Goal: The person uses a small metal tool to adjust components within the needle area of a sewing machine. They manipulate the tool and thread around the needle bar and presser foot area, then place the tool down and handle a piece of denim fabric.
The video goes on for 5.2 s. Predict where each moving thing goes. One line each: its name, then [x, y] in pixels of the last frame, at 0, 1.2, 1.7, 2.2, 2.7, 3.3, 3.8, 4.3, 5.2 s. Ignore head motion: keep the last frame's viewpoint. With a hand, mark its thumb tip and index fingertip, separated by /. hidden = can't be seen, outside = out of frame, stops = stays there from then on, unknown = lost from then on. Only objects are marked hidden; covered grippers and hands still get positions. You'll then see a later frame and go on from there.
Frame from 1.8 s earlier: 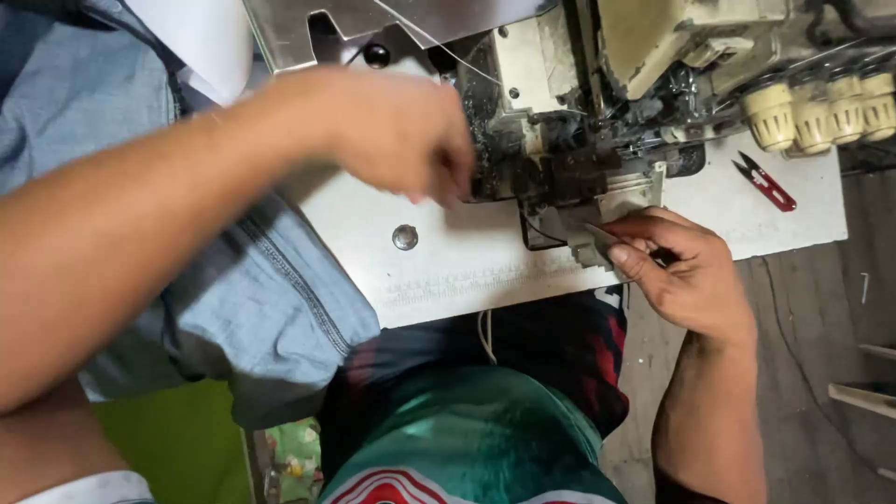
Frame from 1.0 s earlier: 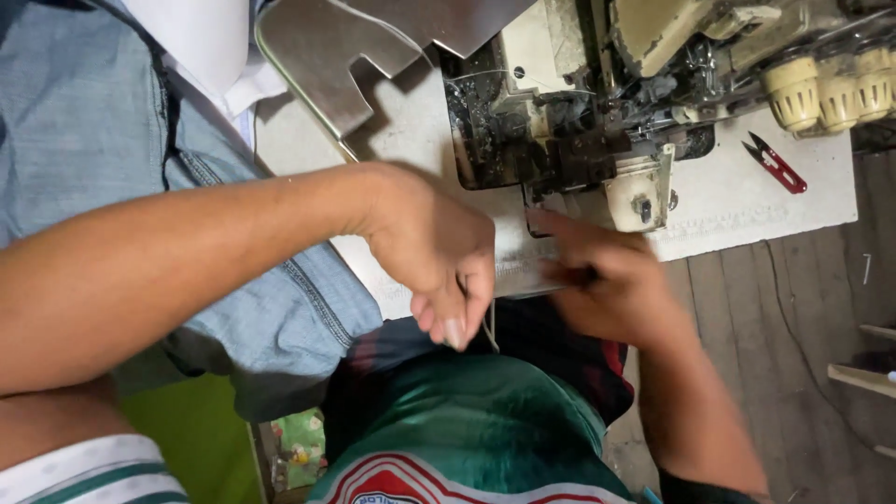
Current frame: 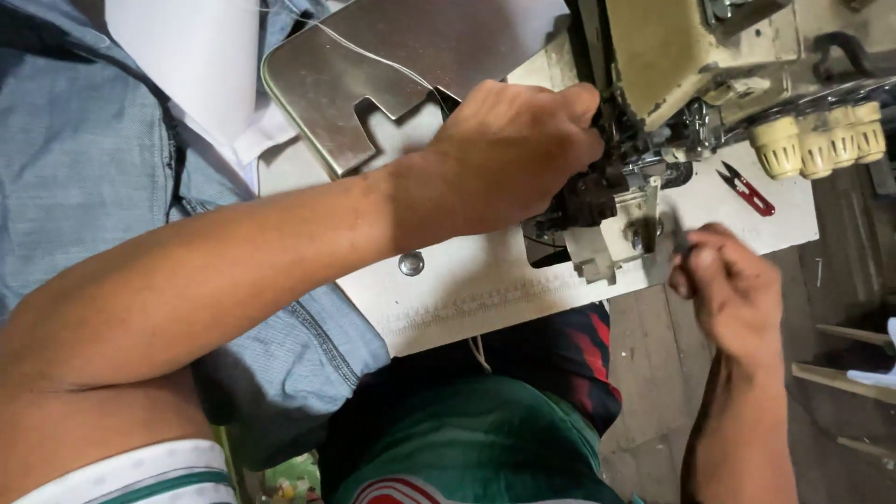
metal tweezers: [679, 241] [627, 192] [625, 182] [624, 180] [646, 193] [838, 203] hidden hidden hidden
shiny metal cloth plate: [399, 67] [399, 67] [399, 67] [399, 67] [399, 67] [399, 67] [399, 67] [445, 97] [590, 175]
white sewing thread: hidden hidden hidden hidden hidden [626, 188] [695, 190] [754, 232] [804, 185]
left hand: [540, 134]/[534, 172] [531, 174]/[579, 155] [561, 174]/[574, 151] [550, 179]/[568, 149] [515, 158]/[496, 185] [456, 194]/[474, 205] [437, 172]/[481, 167] [424, 168]/[470, 148] [734, 276]/[711, 238]
right hand: [696, 256]/[674, 255] [630, 190]/[631, 172] [626, 188]/[626, 169] [623, 190]/[624, 169] [668, 197]/[656, 190] [806, 226]/[785, 220] outside [798, 219]/[794, 228] outside/[883, 241]

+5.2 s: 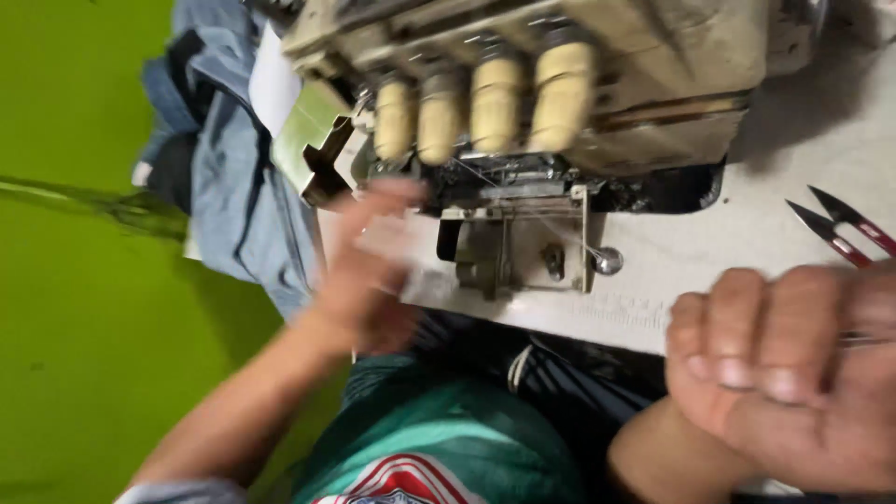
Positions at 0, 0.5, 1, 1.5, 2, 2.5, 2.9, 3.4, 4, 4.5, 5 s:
metal tweezers: hidden [700, 436] [689, 407] [681, 388] [503, 254] [495, 237] [512, 196] [480, 177] [478, 172] [486, 173] [480, 167]
white sewing thread: [518, 189] [579, 420] [529, 315] [487, 225] [464, 200] [465, 191] [486, 157] [456, 151] stops
left hand: [408, 277]/[424, 235] [562, 421]/[589, 413] outside [476, 253]/[518, 245] [445, 209]/[479, 199] [443, 202]/[467, 201] [412, 254]/[415, 177] [426, 265]/[406, 205] [430, 266]/[413, 206] [430, 269]/[416, 210] [430, 269]/[418, 216]
right hand: [871, 404]/[827, 373] [687, 467]/[652, 443] outside [682, 411]/[665, 386] [499, 292]/[516, 265] [491, 269]/[491, 255] [516, 225]/[513, 216] [483, 196]/[488, 183] [481, 194]/[482, 179] [494, 194]/[492, 180] [487, 189]/[485, 176]

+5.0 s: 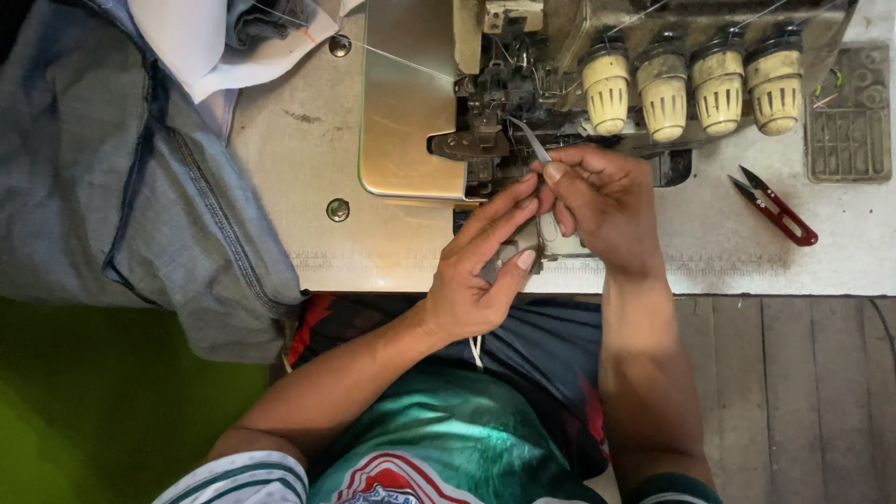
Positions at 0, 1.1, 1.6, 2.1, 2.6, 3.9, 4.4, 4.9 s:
metal tweezers: [536, 147] [537, 149] [537, 148] [538, 148] [539, 148] [565, 147] [539, 156] [536, 150]
white sewing thread: [510, 125] [509, 122] [513, 121] [514, 120] [515, 120] [539, 113] hidden hidden
left hand: [531, 252]/[533, 198] [529, 250]/[542, 212] [531, 252]/[543, 218] [531, 251]/[546, 221] [530, 251]/[548, 223] [528, 254]/[546, 230] stops
right hand: [548, 169]/[537, 156] [548, 170]/[537, 157] [550, 171]/[537, 162] [549, 170]/[536, 162] [548, 169]/[536, 161] [576, 165]/[559, 160] [549, 177]/[552, 164] [550, 167]/[545, 159]

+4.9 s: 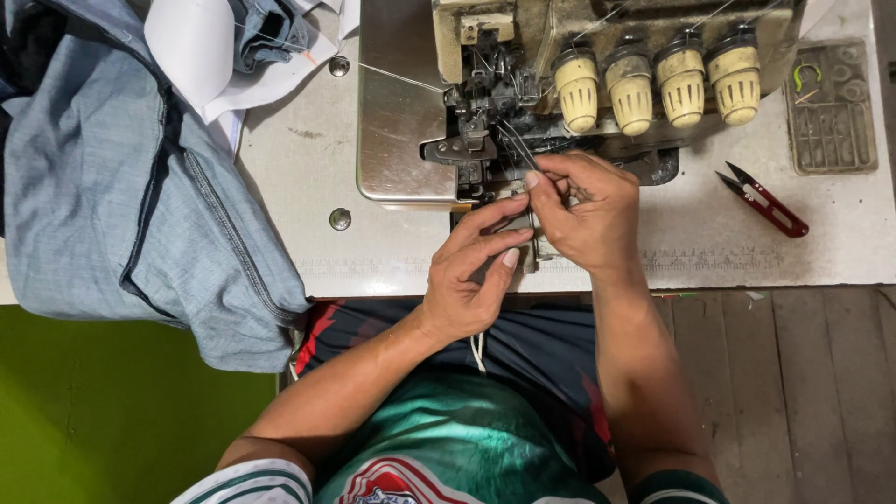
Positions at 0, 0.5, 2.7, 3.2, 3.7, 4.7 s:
metal tweezers: [524, 154] [522, 150] hidden hidden hidden [544, 162]

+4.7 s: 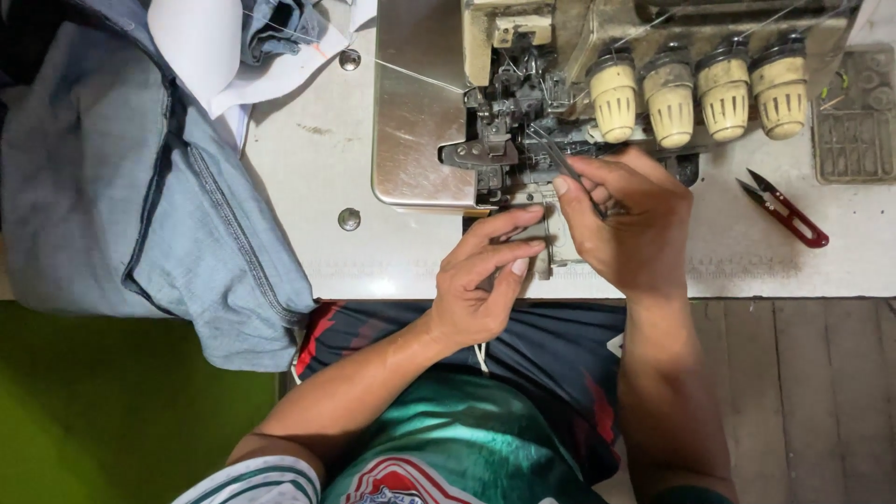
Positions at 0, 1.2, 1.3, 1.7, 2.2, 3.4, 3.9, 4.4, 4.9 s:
right hand: [562, 176]/[572, 158] [567, 173]/[568, 156] [567, 172]/[567, 158] [567, 172]/[565, 155] [569, 161]/[574, 144] [562, 173]/[557, 165] [563, 169]/[562, 163] [559, 170]/[564, 158] [561, 172]/[554, 173]

